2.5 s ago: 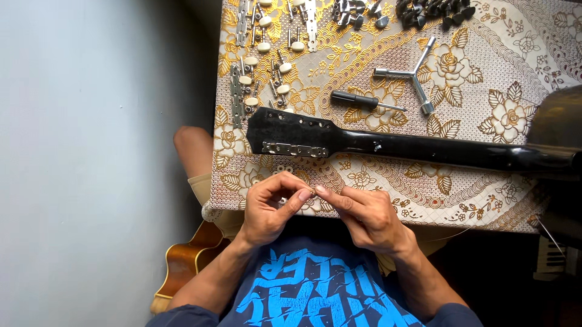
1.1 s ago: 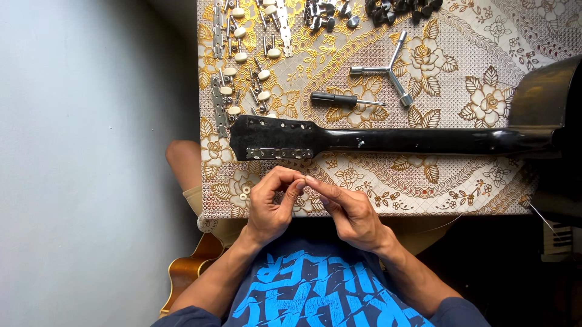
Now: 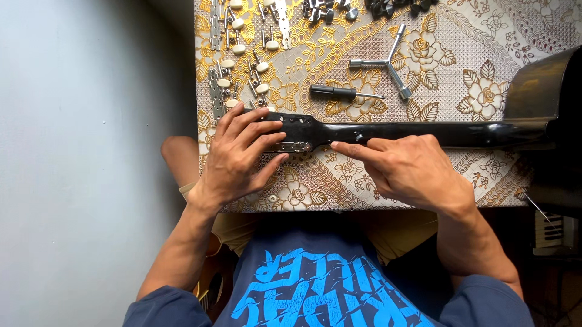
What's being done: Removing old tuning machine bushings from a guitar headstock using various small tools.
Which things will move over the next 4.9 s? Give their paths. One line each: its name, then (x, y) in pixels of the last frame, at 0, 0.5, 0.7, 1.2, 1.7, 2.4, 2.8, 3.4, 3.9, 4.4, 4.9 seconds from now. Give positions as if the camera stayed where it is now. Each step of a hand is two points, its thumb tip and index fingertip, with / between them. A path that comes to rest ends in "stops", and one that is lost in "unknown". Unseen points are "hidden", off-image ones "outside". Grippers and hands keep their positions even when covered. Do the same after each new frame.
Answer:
small screwdriver with clear and red handle: (350, 153) (317, 150) (313, 151) hidden hidden hidden hidden hidden hidden hidden hidden
right hand: (368, 158)/(332, 145) (337, 153)/(310, 150) (333, 153)/(303, 153) (325, 154)/(306, 155) (326, 152)/(304, 155) (312, 148)/(316, 154) (317, 152)/(313, 145) (324, 153)/(312, 141) (320, 158)/(309, 150) (314, 155)/(295, 149) (327, 142)/(310, 150)

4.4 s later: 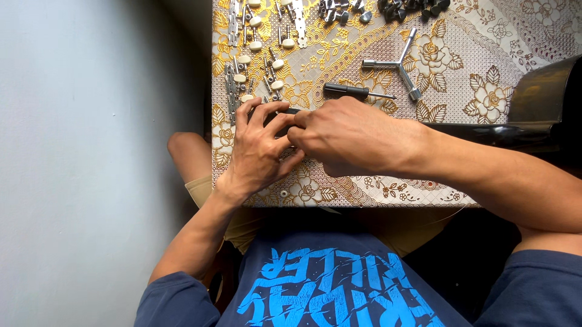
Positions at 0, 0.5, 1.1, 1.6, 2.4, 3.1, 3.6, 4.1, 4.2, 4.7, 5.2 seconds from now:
black acoustic guitar: (464, 134) (462, 135) (463, 135) (465, 133) (477, 135) (463, 136) (463, 130) (463, 140) (461, 140) (467, 137) (466, 128)
small screwdriver with clear and red handle: hidden hidden (327, 143) (329, 136) (406, 96) (419, 167) (394, 149) (400, 169) (400, 170) (402, 165) (401, 142)
left hand: (306, 145)/(300, 141) (305, 148)/(298, 134) (296, 149)/(298, 138) (297, 149)/(299, 139) (287, 129)/(289, 121) (214, 85)/(213, 78) (228, 96)/(226, 88) (233, 103)/(232, 98) (236, 105)/(234, 101) (239, 105)/(237, 102) (232, 109)/(231, 106)
right hand: (332, 147)/(313, 141) (349, 132)/(333, 139) (335, 142)/(342, 140) (322, 144)/(355, 132) (412, 110)/(403, 94) (407, 153)/(399, 158) (371, 144)/(377, 118) (373, 160)/(374, 138) (373, 162)/(374, 141) (374, 157)/(376, 137) (375, 134)/(381, 117)

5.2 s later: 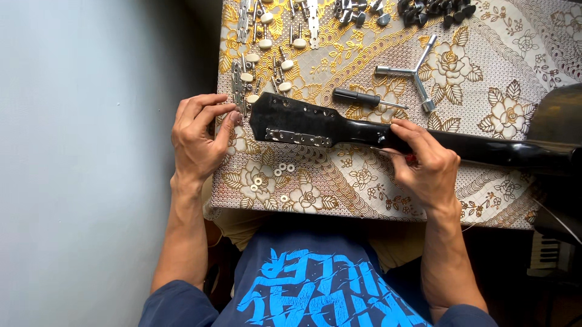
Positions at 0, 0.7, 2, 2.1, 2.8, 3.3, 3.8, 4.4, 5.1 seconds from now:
small screwdriver with clear and red handle: (408, 158) (404, 174) (405, 173) (404, 172) (408, 171) (366, 199) (360, 215) (360, 214) (384, 208)
tiny metal screw: hidden hidden hidden hidden (226, 134) (310, 202) (328, 203) (330, 200) (335, 201)
left hand: (235, 112)/(235, 109) (234, 85)/(233, 79) (274, 67)/(264, 66) (269, 66)/(259, 65) (225, 142)/(217, 126) (309, 204)/(303, 197) (325, 208)/(315, 199) (327, 208)/(319, 196) (335, 208)/(331, 200)
right hand: (382, 146)/(390, 130) (378, 168)/(382, 149) (381, 166)/(387, 147) (380, 166)/(386, 145) (382, 165)/(383, 146) (367, 201)/(358, 183) (362, 218)/(354, 209) (360, 212)/(357, 208) (386, 212)/(394, 201)

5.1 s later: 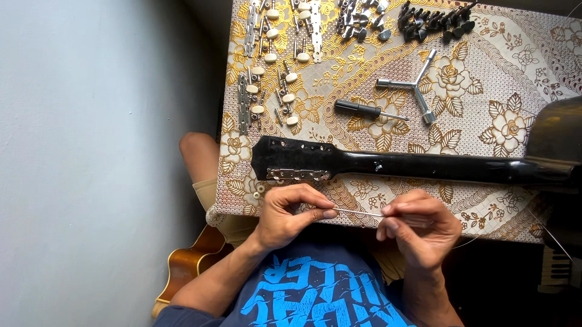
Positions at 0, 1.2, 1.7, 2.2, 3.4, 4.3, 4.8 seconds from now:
small screwdriver with clear and red handle: (383, 216) (388, 211) (366, 170) (363, 172) (358, 177) stops
tiny metal screw: (335, 209) (347, 199) hidden hidden hidden hidden hidden
left hand: (335, 216)/(330, 207) (346, 194)/(343, 196) (329, 170)/(324, 166) (329, 177)/(321, 174) stops
right hand: (385, 220)/(392, 210) (367, 207)/(384, 203) (345, 166)/(362, 157) (345, 169)/(358, 158) (340, 175)/(350, 166) (343, 173)/(355, 164) (341, 175)/(349, 168)

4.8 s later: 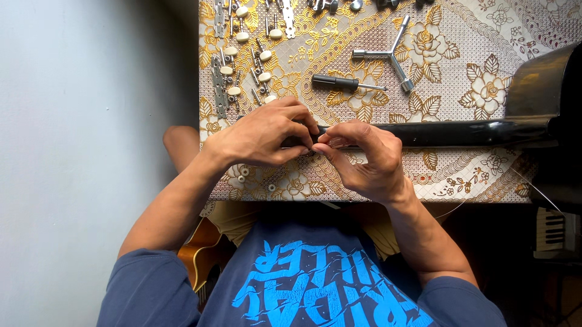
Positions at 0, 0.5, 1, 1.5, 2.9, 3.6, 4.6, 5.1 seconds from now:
left hand: (308, 151)/(308, 151) (307, 151)/(302, 150) (292, 157)/(289, 149) (294, 154)/(289, 151) (307, 155)/(301, 149) (307, 155)/(302, 148) (311, 160)/(313, 144) (311, 152)/(307, 151)
right hand: (320, 143)/(326, 133) (321, 144)/(329, 135) (321, 143)/(330, 134) (322, 143)/(331, 133) (321, 147)/(328, 141) stops

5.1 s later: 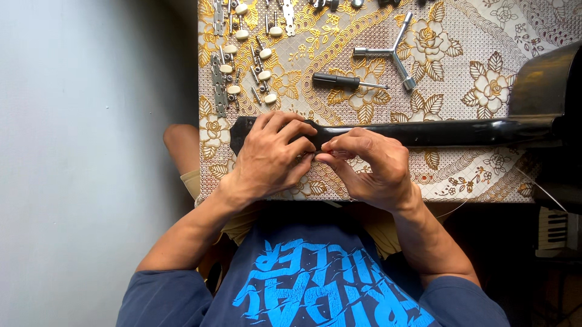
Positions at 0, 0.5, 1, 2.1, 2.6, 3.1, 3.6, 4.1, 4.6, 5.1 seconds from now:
black acoustic guitar: (460, 133) (454, 139) (444, 139) stops
small screwdriver with clear and red handle: (338, 153) (301, 154) (288, 151) (290, 149) (292, 151) (298, 149) (297, 151) (291, 145) (312, 153) (322, 165)
left hand: (311, 153)/(307, 151) (276, 151)/(276, 151) (272, 151)/(270, 151) (270, 161)/(264, 158) (272, 156)/(267, 153) (273, 154)/(274, 151) (276, 153)/(273, 151) (273, 149)/(266, 148) (269, 145)/(268, 147) (273, 159)/(269, 159)
right hand: (321, 151)/(328, 147) (282, 151)/(289, 145) (271, 149)/(272, 144) (274, 149)/(275, 146) (276, 152)/(278, 148) (280, 150)/(286, 142) (280, 150)/(286, 144) (278, 149)/(279, 131) (294, 156)/(308, 138) (306, 170)/(328, 155)

